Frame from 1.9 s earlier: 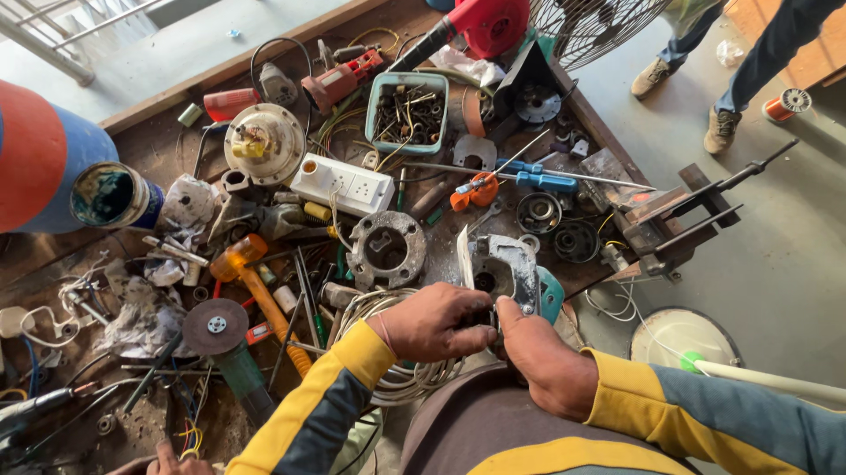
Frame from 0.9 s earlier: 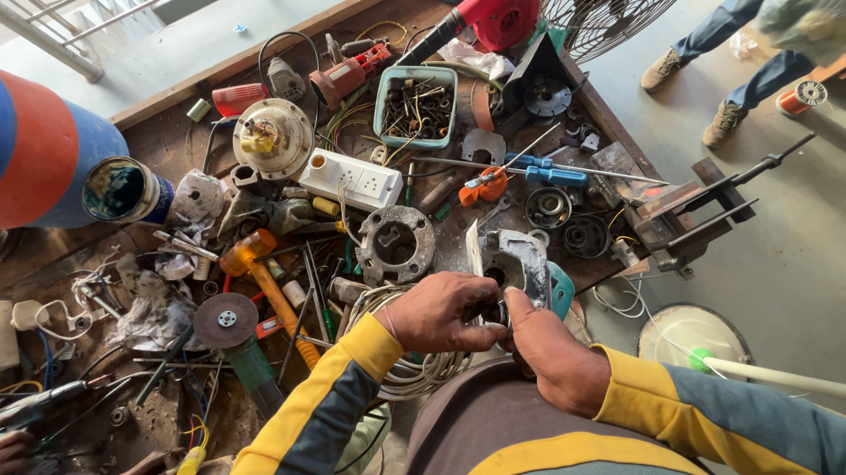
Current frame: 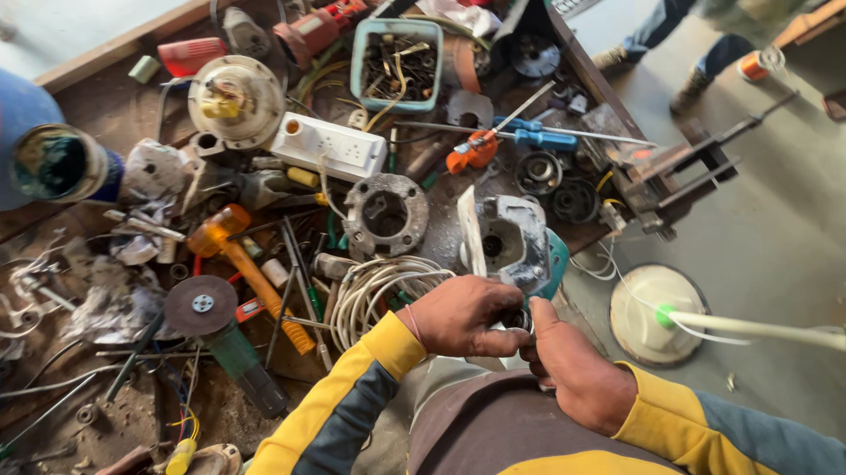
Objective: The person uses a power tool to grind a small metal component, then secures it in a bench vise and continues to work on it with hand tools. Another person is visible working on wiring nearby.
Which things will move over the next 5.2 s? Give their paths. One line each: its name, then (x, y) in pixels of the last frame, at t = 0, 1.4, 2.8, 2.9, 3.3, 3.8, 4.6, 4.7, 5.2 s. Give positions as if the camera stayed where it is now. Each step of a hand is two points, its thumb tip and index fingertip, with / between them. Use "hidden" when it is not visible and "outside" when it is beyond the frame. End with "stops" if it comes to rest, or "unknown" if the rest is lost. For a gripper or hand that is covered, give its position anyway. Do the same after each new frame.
silver metal bearing housing with shaft: (525, 321) (830, 338) (766, 62) (771, 59) (718, 68) (726, 76) (621, 156) (611, 199) (614, 250)
small dark metal gear: (509, 318) outside (782, 63) (798, 59) (803, 116) (799, 205) (733, 168) hidden hidden
left hand: (522, 343)/(503, 316) outside (803, 55)/(774, 62) (810, 41)/(780, 55) (804, 102)/(782, 109) (797, 195)/(782, 199) (736, 157)/(717, 172) (712, 153)/(699, 174) (705, 193)/(678, 206)
right hand: (536, 300)/(524, 335) (802, 312)/(784, 340) (733, 71)/(736, 90) (732, 64)/(743, 82) (708, 56)/(724, 68) (709, 68)/(732, 75) (610, 154)/(619, 156) (607, 201)/(617, 181) (601, 256)/(604, 229)

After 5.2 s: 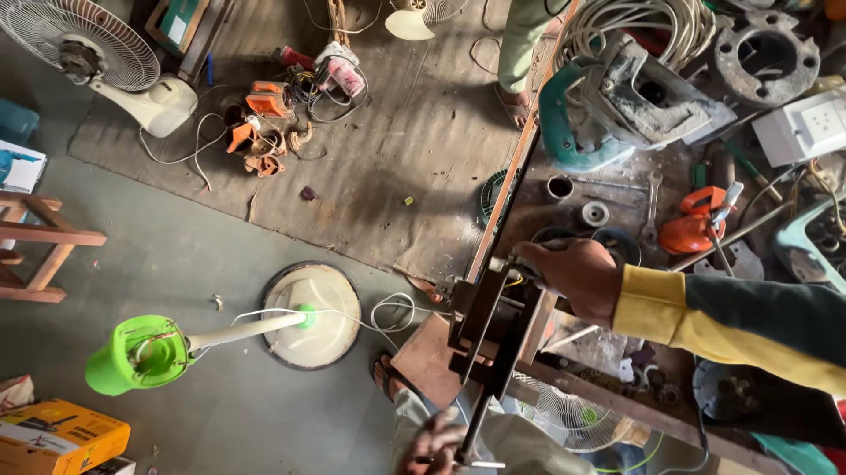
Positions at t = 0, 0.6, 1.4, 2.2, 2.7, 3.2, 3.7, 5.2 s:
silver metal bearing housing with shaft: (510, 268) (473, 238) (483, 221) (487, 224) (484, 213) (490, 206) (489, 210) (484, 210)
steel vise handle rod: (452, 323) (406, 268) (414, 248) (417, 252) (388, 190) (443, 181) (432, 184) (401, 268)
left hand: (442, 447)/(446, 414) (415, 286)/(421, 256) (448, 213)/(441, 215) (424, 272)/(421, 258) (428, 253)/(432, 245) (478, 158)/(464, 165) (459, 184)/(452, 196) (381, 295)/(390, 306)
right hand: (521, 247)/(542, 281) (493, 233)/(507, 252) (498, 215)/(524, 246) (512, 213)/(522, 239) (505, 205)/(517, 233) (513, 198)/(536, 229) (512, 199)/(535, 227) (505, 200)/(521, 223)

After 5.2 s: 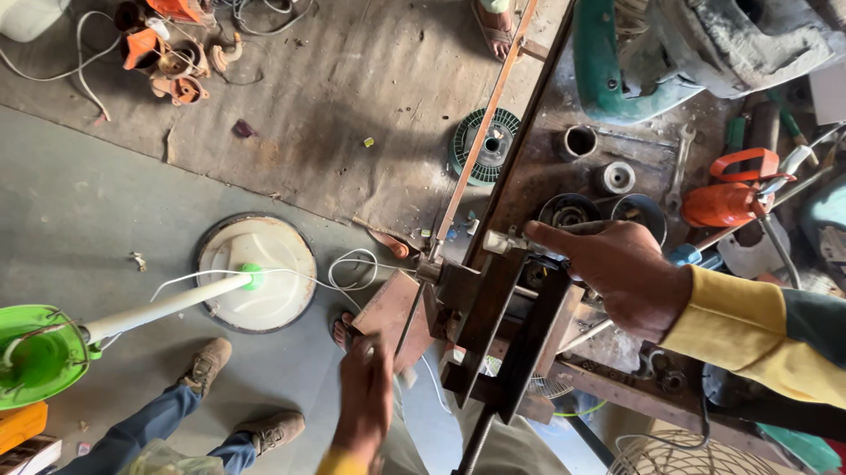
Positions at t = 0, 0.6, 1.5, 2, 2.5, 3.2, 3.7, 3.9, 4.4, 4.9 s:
silver metal bearing housing with shaft: (506, 243) (501, 248) (503, 261) (500, 277) (505, 282) (510, 270) (546, 276) (553, 270) (555, 274) (534, 258)
steel vise handle rod: (408, 319) (414, 311) (422, 299) (447, 274) (433, 363) (433, 349) (428, 383) (426, 400) (437, 376) (448, 353)
left hand: (385, 343)/(395, 347) (436, 235)/(433, 266) (414, 301)/(419, 284) (474, 192)/(465, 220) (427, 386)/(433, 349) (426, 374)/(423, 353) (550, 262)/(549, 261) (561, 260)/(575, 259) (561, 255)/(561, 264) (429, 351)/(428, 318)
right hand: (534, 233)/(552, 256) (533, 237)/(550, 265) (577, 281)/(522, 238) (530, 263)/(565, 304) (532, 265)/(542, 276) (539, 248)/(566, 291) (556, 259)/(563, 298) (556, 259)/(559, 287) (560, 244)/(557, 277) (566, 236)/(564, 270)

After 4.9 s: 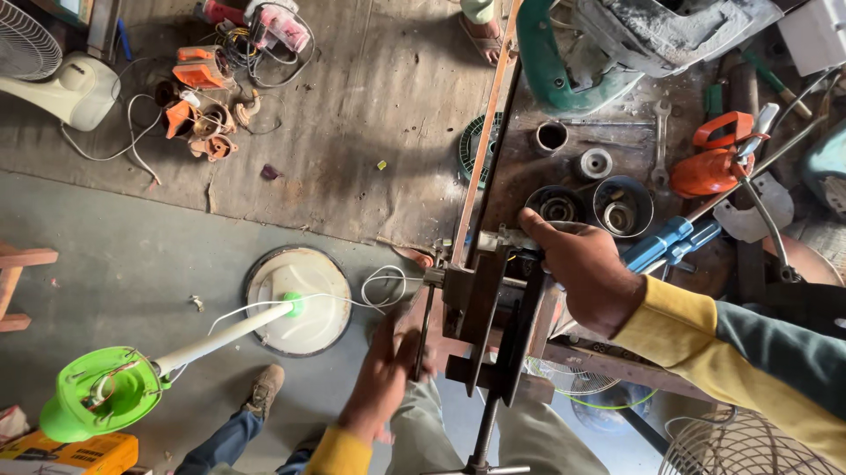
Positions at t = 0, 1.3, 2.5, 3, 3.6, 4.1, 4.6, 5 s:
silver metal bearing housing with shaft: (502, 240) (512, 251) (528, 253) (511, 264) outside stops
long blue-handled screwdriver: (668, 260) (668, 260) (668, 260) (668, 260) (632, 328) outside outside outside
steel vise handle rod: (424, 330) outside stops
left hand: (415, 332)/(415, 305) (504, 236)/(515, 244) (535, 238)/(514, 243) (508, 228)/(486, 248) (454, 434)/(451, 415) (705, 397)/(663, 354) outside outside
right hand: (523, 215)/(528, 247) (508, 226)/(530, 266) (535, 244)/(527, 276) (550, 273)/(544, 283) (611, 309)/(610, 322) (613, 458)/(601, 463) (580, 464)/outside (541, 443)/(535, 472)

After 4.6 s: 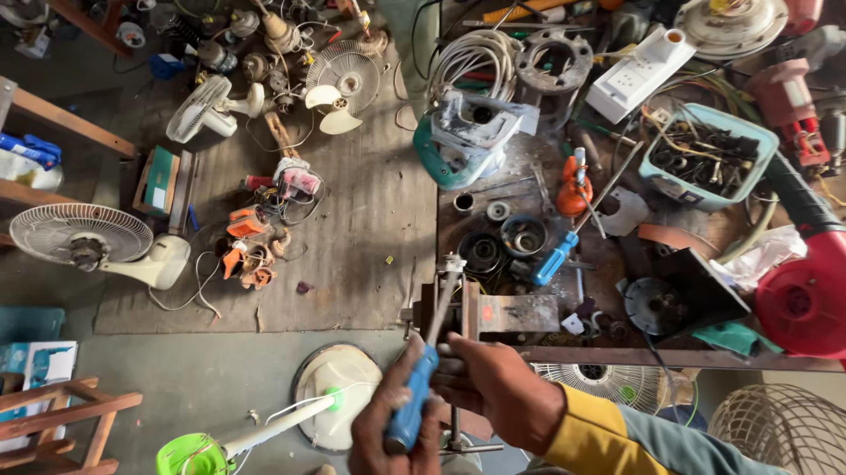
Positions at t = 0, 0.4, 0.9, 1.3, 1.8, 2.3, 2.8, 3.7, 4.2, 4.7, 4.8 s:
silver metal bearing housing with shaft: (453, 265) (453, 265) (453, 265) (453, 265) (453, 265) (453, 265) (453, 265) (448, 207) (444, 287) (455, 450) (447, 464)
small dark metal gear: hidden hidden hidden hidden hidden hidden hidden hidden (426, 306) (443, 414) (441, 419)
long blue-handled screwdriver: (428, 354) (434, 350) (432, 351) (441, 355) (444, 337) (430, 353) (420, 364) (585, 354) (560, 334) (535, 359) (535, 359)
left hand: (432, 397)/(407, 378) (443, 411)/(433, 395) (447, 402)/(427, 390) (451, 399)/(437, 366) (400, 343)/(416, 343) (406, 415)/(404, 347) (378, 285)/(373, 272) (453, 238)/(448, 219) (452, 315)/(442, 295) (462, 419)/(460, 390) (460, 430)/(452, 396)
right hand: (457, 344)/(443, 360) (433, 337)/(429, 357) (435, 329)/(425, 351) (433, 337)/(424, 346) (414, 342)/(405, 349) (406, 323)/(394, 333) (426, 370)/(414, 399) (577, 356)/(571, 366) (559, 346)/(556, 345) (478, 386)/(466, 399) (473, 392)/(461, 409)

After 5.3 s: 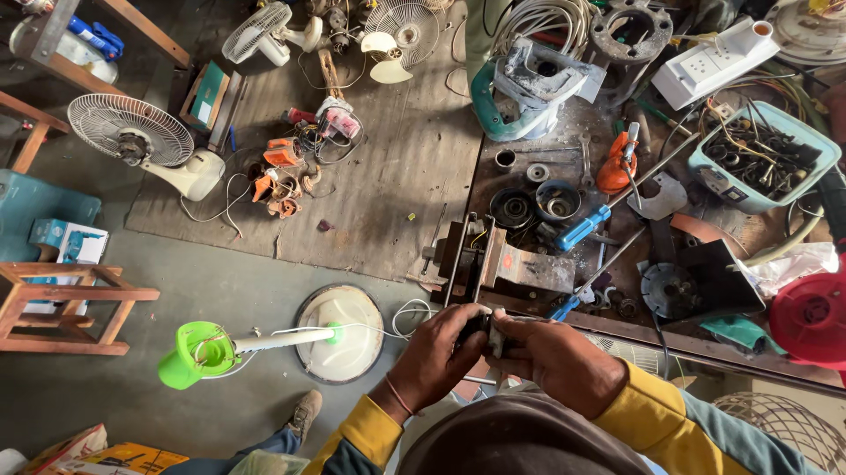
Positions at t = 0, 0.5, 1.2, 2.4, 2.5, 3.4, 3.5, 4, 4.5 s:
silver metal bearing housing with shaft: (496, 335) (492, 333) (512, 324) (482, 328) (480, 329) (465, 322) (463, 323) (457, 316) (466, 328)
left hand: (485, 336)/(482, 308) (485, 344)/(481, 321) (497, 337)/(489, 310) (471, 315)/(469, 333) (472, 313)/(468, 331) (467, 306)/(466, 327) (468, 307)/(462, 327) (457, 294)/(451, 329) (468, 304)/(460, 333)
right hand: (503, 315)/(487, 325) (497, 323)/(489, 335) (516, 304)/(505, 330) (485, 318)/(473, 350) (487, 316)/(472, 347) (482, 322)/(472, 350) (483, 326)/(470, 353) (489, 320)/(477, 353) (483, 318)/(474, 349)

